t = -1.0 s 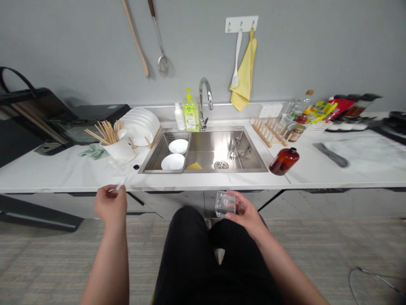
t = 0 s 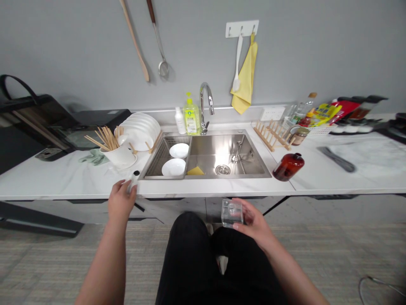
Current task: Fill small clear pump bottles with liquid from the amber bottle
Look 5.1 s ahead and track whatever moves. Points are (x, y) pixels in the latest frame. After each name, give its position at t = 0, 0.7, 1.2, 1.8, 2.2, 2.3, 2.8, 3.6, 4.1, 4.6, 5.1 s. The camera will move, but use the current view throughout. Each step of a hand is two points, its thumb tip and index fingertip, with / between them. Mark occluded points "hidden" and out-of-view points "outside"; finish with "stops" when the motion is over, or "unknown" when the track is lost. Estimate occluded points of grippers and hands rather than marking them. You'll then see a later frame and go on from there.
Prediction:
small clear square bottle: (232, 213) (228, 211) (223, 209) (203, 209) (199, 206) (198, 198) (204, 146) (204, 138) (207, 140) stops
amber bottle: (288, 167) (288, 167) (288, 167) (289, 167) (287, 168) (287, 167) (247, 150) (222, 148) stops
left hand: (135, 187)/(131, 182) (197, 212)/(191, 194) (225, 223)/(214, 197) (207, 220)/(196, 200) (204, 216)/(193, 196) (202, 208)/(192, 188) (206, 152)/(200, 137) (206, 142)/(200, 133) (209, 145)/(204, 134) stops
right hand: (233, 226)/(233, 201) (228, 225)/(229, 200) (235, 223)/(236, 193) (279, 174)/(305, 162) (277, 171)/(290, 164) (276, 171)/(288, 163) (242, 159)/(246, 143) (218, 154)/(220, 144) stops

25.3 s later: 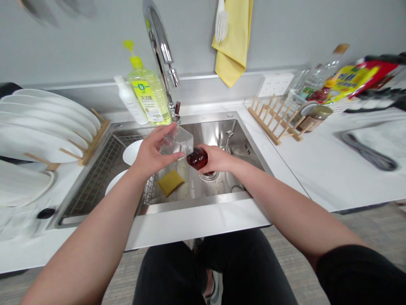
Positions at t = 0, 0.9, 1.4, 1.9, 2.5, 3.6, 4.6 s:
small clear square bottle: (178, 142) (180, 144) (180, 145) (180, 145) (181, 145) (179, 145) (169, 136)
amber bottle: (197, 158) (197, 161) (197, 161) (196, 161) (196, 162) (196, 160) (208, 147)
left hand: (184, 158)/(177, 124) (186, 158)/(182, 125) (187, 158)/(184, 126) (187, 159)/(184, 127) (188, 159)/(185, 128) (188, 157)/(182, 126) (163, 138)/(166, 131)
right hand: (199, 174)/(194, 154) (199, 176)/(195, 156) (199, 176)/(195, 157) (199, 177)/(195, 158) (199, 177)/(195, 158) (199, 176)/(194, 156) (199, 160)/(205, 135)

